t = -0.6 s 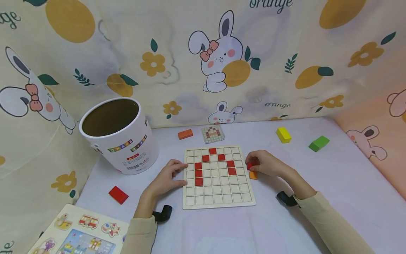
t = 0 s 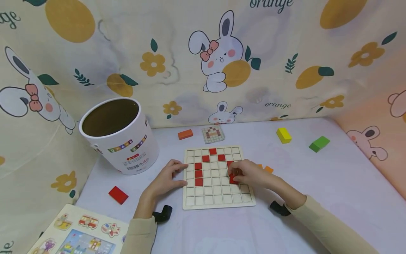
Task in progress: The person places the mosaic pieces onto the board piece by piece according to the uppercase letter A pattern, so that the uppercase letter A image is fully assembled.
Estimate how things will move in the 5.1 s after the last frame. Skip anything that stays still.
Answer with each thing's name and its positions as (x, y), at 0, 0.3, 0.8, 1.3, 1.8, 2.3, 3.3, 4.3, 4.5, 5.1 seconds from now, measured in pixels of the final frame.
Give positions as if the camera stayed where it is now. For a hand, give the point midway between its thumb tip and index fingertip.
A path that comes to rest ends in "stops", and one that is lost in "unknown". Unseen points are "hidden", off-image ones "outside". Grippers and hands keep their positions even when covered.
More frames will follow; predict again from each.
orange square mosaic tile: (269, 169) (269, 169) (269, 169) (269, 169) (267, 170) (267, 171) (206, 170) stops
right hand: (235, 178) (235, 179) (238, 177) (268, 165) (269, 170) (269, 172) (209, 169) (235, 164) (252, 165) (260, 171)

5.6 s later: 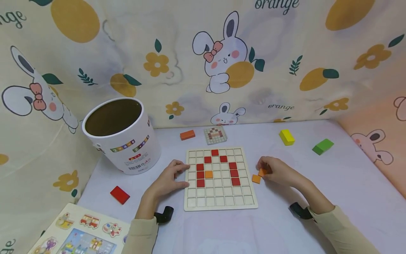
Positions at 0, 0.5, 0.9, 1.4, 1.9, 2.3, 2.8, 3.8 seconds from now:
orange square mosaic tile: (262, 172) (240, 166) (218, 172) stops
right hand: (264, 173) (243, 166) (221, 170) (220, 172) (222, 173) (248, 173) (258, 176) (255, 179)

